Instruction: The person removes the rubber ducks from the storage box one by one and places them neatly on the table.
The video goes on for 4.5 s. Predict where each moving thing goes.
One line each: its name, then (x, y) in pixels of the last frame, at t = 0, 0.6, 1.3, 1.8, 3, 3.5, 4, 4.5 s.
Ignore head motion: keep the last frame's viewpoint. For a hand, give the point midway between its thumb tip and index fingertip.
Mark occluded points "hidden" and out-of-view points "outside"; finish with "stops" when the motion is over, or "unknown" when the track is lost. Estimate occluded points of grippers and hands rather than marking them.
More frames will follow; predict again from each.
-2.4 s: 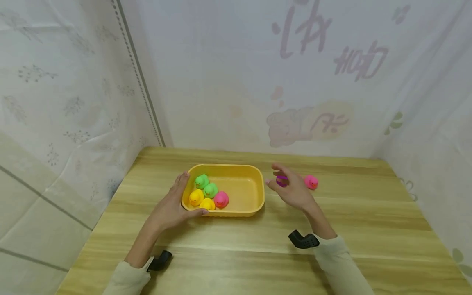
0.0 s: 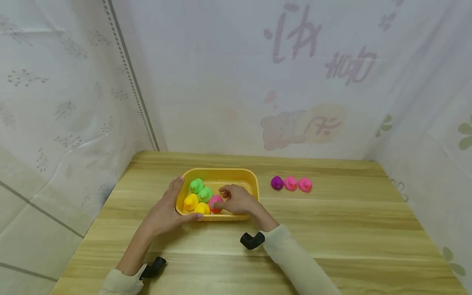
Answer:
pink rubber duck: (216, 203) (215, 203) (221, 197) (228, 194) (253, 187) (267, 184) (275, 182) (290, 179)
right hand: (209, 200) (208, 204) (212, 198) (219, 194) (245, 186) (259, 182) (269, 180) (283, 176)

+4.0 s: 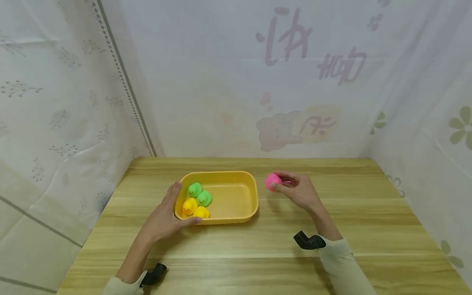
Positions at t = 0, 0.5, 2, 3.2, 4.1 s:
pink rubber duck: (273, 183) (287, 178) (316, 176) (318, 185) (318, 186)
right hand: (267, 180) (280, 176) (311, 171) (315, 180) (312, 173)

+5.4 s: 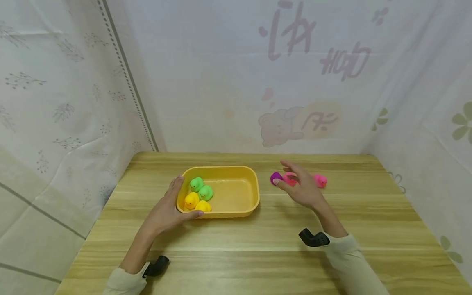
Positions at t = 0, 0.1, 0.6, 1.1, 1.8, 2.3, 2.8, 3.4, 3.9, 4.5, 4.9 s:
green rubber duck: (206, 193) (206, 193) (206, 193) (206, 193) (206, 193) (206, 193) (206, 193) (206, 193) (210, 191) (217, 190) (222, 188)
right hand: (272, 172) (268, 172) (247, 175) (228, 179) (213, 182) (204, 183) (199, 189) (197, 193) (200, 192) (206, 189) (213, 188)

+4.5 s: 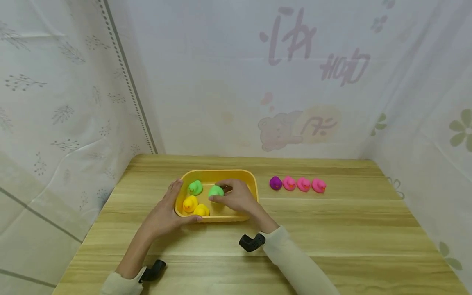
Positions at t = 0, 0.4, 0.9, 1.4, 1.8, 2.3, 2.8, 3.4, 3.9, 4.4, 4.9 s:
green rubber duck: (216, 193) (222, 192) (235, 188) (249, 185) (259, 184) (269, 188) (276, 194) (277, 199) stops
right hand: (205, 193) (212, 192) (226, 189) (241, 184) (251, 183) (262, 185) (268, 193) (272, 197) (273, 197) (274, 195) (265, 192)

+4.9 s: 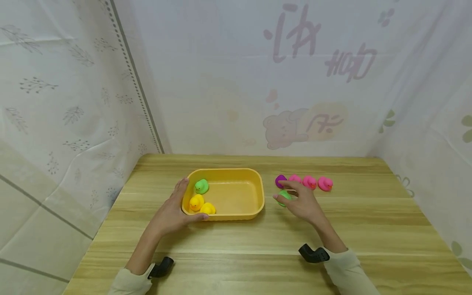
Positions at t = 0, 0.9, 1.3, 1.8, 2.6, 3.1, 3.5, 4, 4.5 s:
right hand: (271, 190) (245, 186) (235, 187) (227, 188) (213, 196) (205, 201) (201, 206) (199, 209) (199, 210)

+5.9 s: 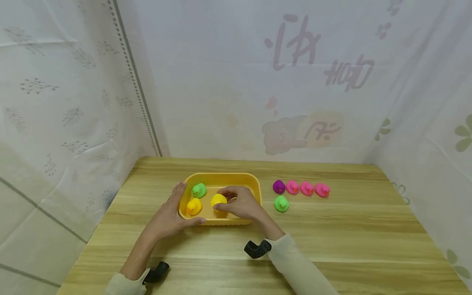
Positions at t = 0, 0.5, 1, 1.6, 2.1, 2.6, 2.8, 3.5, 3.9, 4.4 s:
yellow rubber duck: (219, 202) (225, 200) (235, 196) (251, 193) (265, 189) (279, 188) (283, 190) (293, 196) (295, 200) (296, 203)
right hand: (209, 202) (216, 198) (228, 195) (244, 191) (259, 187) (273, 186) (278, 187) (289, 193) (291, 196) (292, 199)

